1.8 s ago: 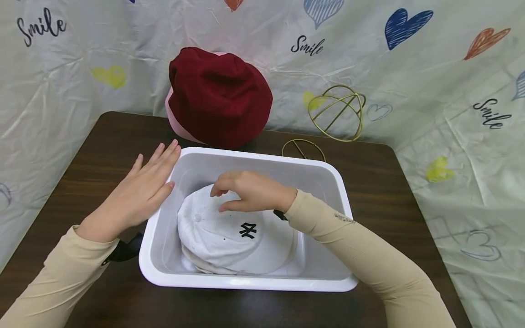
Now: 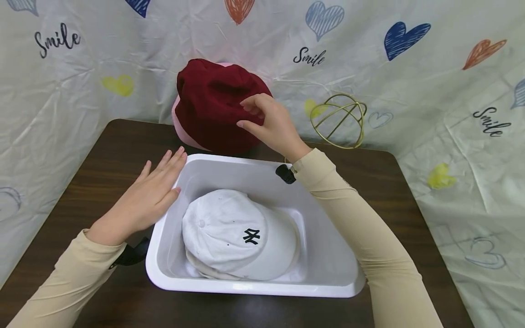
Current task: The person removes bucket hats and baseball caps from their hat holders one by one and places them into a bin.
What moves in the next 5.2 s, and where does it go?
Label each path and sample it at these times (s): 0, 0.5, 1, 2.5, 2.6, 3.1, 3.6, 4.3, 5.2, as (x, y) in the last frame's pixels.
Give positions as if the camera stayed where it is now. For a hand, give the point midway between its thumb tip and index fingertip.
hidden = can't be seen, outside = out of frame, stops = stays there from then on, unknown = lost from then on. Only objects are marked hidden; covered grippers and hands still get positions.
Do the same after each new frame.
right hand: (248, 116) (232, 105) (222, 105) (245, 74) (245, 72) (226, 82) (231, 89) (234, 89) (241, 85)

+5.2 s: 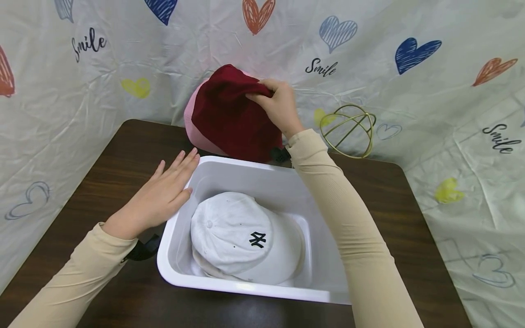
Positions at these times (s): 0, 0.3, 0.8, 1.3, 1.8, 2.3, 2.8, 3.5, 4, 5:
dark red bucket hat: (235, 114) (239, 110) (248, 107) (258, 122) (260, 128) (262, 132) (264, 135) (269, 147) (270, 148) (275, 161)
right hand: (255, 92) (264, 88) (281, 85) (289, 111) (294, 136) (292, 150) (289, 160) (287, 175) (284, 183) (283, 200)

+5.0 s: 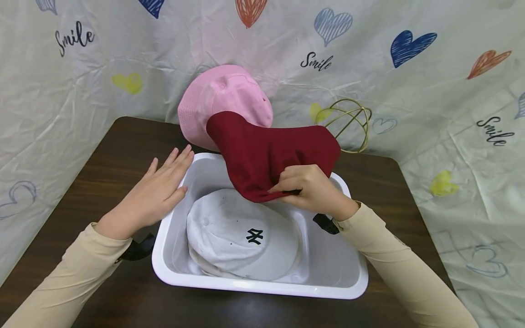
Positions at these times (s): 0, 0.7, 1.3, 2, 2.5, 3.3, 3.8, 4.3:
dark red bucket hat: (271, 157) (265, 168) (263, 182) (248, 214) (248, 223) (247, 235) stops
right hand: (280, 196) (272, 212) (268, 223) (265, 263) (261, 272) (244, 231) (228, 245) (235, 238)

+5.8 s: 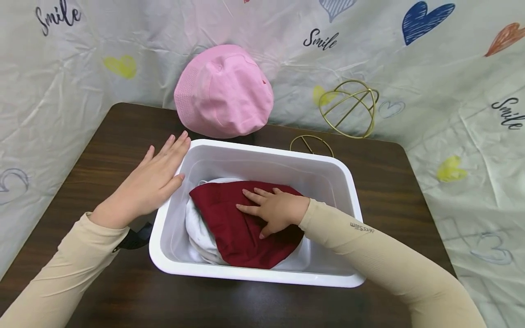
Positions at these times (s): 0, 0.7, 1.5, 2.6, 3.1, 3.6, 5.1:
right hand: (255, 224) (255, 210) (252, 192) (262, 130) (254, 104) (253, 94) (240, 94)

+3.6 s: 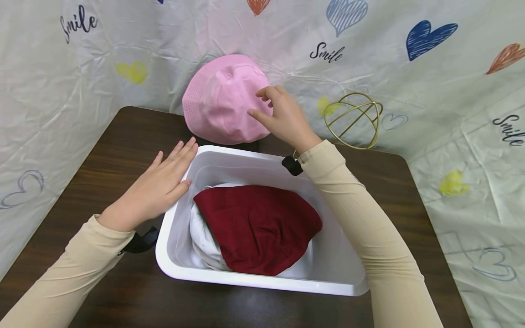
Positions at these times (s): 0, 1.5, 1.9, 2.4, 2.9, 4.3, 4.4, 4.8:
pink bucket hat: (228, 99) (228, 99) (227, 101) (227, 102) (228, 106) (241, 104) (243, 102) (248, 99)
right hand: (260, 104) (248, 103) (248, 102) (251, 102) (265, 80) (270, 77) (273, 74) (287, 65)

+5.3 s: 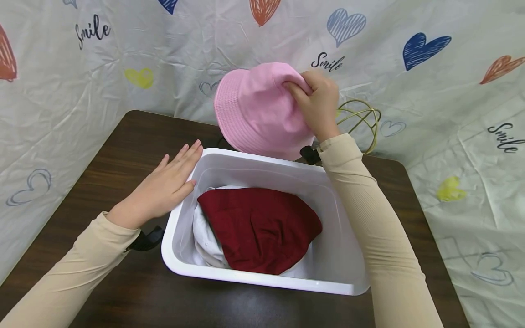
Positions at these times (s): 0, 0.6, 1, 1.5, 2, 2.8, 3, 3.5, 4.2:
pink bucket hat: (263, 110) (271, 118) (271, 121) (269, 122) (264, 125) (265, 134) (267, 141) (268, 140) (267, 146)
right hand: (296, 83) (305, 105) (305, 110) (299, 115) (290, 136) (281, 167) (278, 168) (279, 170) (277, 184)

